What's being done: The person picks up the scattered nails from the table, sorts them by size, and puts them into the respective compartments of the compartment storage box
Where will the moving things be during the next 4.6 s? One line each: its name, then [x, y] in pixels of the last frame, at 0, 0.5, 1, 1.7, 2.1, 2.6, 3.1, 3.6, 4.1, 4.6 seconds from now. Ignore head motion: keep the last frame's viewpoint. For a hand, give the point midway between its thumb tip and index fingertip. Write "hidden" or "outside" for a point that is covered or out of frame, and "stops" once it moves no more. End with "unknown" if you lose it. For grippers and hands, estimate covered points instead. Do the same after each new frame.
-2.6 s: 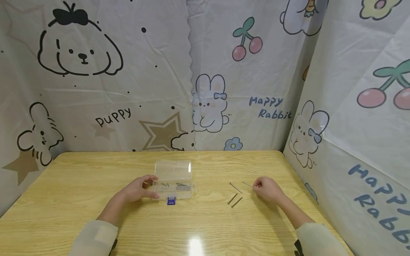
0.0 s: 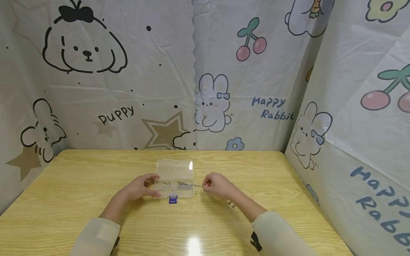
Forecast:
long metal nail: [198, 186] [189, 187] [183, 187] [182, 189] [182, 190] [182, 189] [182, 188] hidden hidden hidden
right hand: [204, 186] [196, 187] [190, 188] [188, 190] [188, 189] [188, 189] [188, 189] [192, 187] [207, 183] [224, 183]

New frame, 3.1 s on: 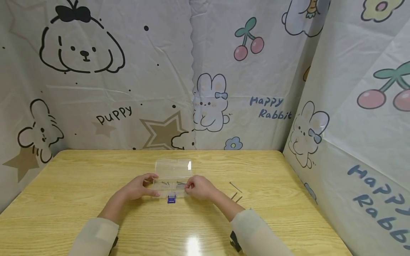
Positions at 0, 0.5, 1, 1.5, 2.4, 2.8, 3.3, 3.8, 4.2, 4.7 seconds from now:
long metal nail: [236, 187] [236, 187] [236, 187] [236, 187] [236, 187] [236, 187] [236, 188] [232, 186] [227, 187] [221, 185]
right hand: [187, 189] [190, 186] [206, 183] [223, 182] [242, 190] [241, 190] [241, 189] [238, 187] [233, 188] [227, 186]

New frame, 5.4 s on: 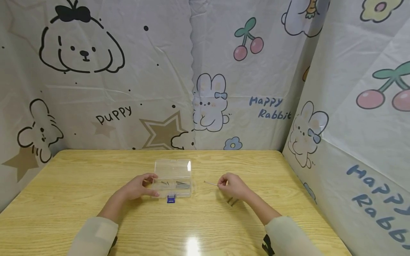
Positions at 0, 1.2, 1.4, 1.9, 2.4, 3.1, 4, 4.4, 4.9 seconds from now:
long metal nail: [211, 184] [193, 186] [189, 186] [184, 186] [181, 189] [181, 190] hidden hidden hidden
right hand: [219, 184] [200, 186] [197, 187] [192, 188] [189, 189] [189, 189] [200, 185] [210, 184] [224, 187]

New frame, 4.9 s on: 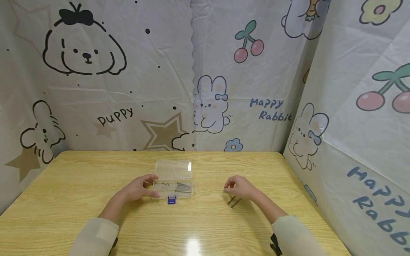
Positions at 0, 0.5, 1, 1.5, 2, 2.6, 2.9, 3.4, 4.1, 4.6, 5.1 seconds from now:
long metal nail: [231, 200] [231, 200] [233, 200] [228, 194] [217, 191] [206, 188] [198, 186] [188, 187] [180, 189] stops
right hand: [224, 189] [234, 192] [235, 194] [233, 192] [224, 190] [212, 186] [204, 186] [195, 186] [187, 190] stops

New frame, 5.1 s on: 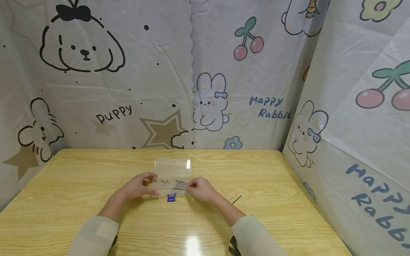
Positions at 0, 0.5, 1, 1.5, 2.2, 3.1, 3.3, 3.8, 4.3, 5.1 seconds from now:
long metal nail: [237, 200] [237, 200] [237, 200] [237, 200] [236, 201] [235, 197] [233, 197] [229, 193] [226, 191] [214, 187]
right hand: [187, 188] [187, 187] [202, 185] [218, 189] [236, 192] [240, 198] [238, 198] [235, 194] [232, 191] [222, 187]

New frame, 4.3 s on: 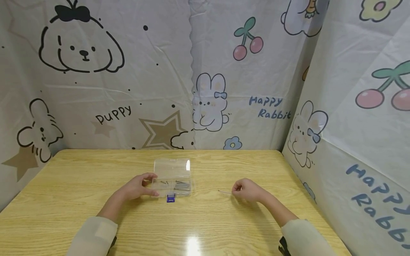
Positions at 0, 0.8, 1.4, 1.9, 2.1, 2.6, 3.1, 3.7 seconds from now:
long metal nail: [225, 192] [214, 188] [207, 186] [201, 186] [198, 186] [190, 187] [183, 188] [180, 189]
right hand: [232, 191] [222, 188] [215, 186] [209, 185] [206, 186] [198, 186] [192, 188] [188, 188]

